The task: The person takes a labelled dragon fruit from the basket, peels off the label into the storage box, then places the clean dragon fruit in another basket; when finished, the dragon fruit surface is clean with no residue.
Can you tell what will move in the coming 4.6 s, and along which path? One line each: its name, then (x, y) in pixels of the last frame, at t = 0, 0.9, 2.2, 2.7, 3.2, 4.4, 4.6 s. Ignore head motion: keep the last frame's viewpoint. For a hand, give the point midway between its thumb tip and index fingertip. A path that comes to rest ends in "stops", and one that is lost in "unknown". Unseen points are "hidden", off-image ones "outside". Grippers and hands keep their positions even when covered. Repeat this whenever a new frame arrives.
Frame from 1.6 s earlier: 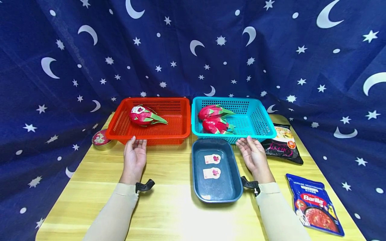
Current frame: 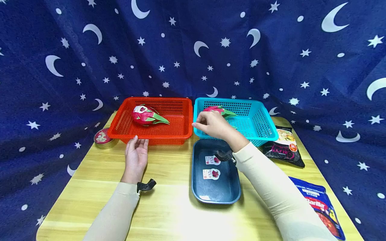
pink dragon fruit: (145, 116) (144, 116) (140, 120) (142, 118) (149, 116) (160, 163) (160, 167)
white and pink fruit label: (141, 109) (140, 109) (136, 112) (136, 113) (150, 109) (151, 156) (150, 162)
right hand: (199, 126) (157, 116) (151, 126) (151, 126) (156, 116) (174, 159) (172, 164)

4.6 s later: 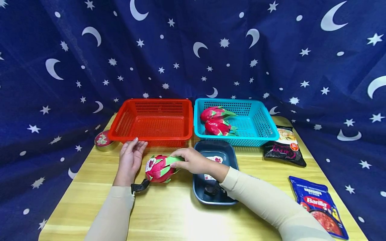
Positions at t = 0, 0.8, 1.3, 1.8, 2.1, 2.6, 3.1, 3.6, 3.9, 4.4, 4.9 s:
pink dragon fruit: (160, 169) (160, 167) (161, 166) (164, 169) (165, 167) (167, 167) (164, 164) (169, 164) stops
white and pink fruit label: (151, 163) (152, 160) (155, 157) (161, 164) (160, 163) (164, 163) (163, 179) (210, 187) stops
left hand: (137, 140) (139, 139) (141, 139) (165, 157) (168, 167) (171, 166) stops
right hand: (172, 165) (177, 161) (183, 162) (187, 164) (186, 162) (171, 158) (175, 174) (221, 185) (223, 184) (248, 146) (259, 141)

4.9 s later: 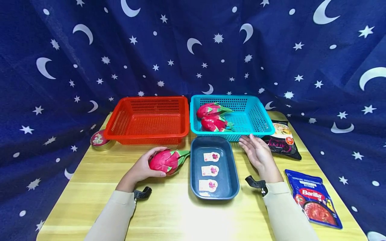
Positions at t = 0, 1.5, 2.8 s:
pink dragon fruit: (166, 162) (170, 143) (248, 124)
left hand: (169, 162) (171, 145) (247, 121)

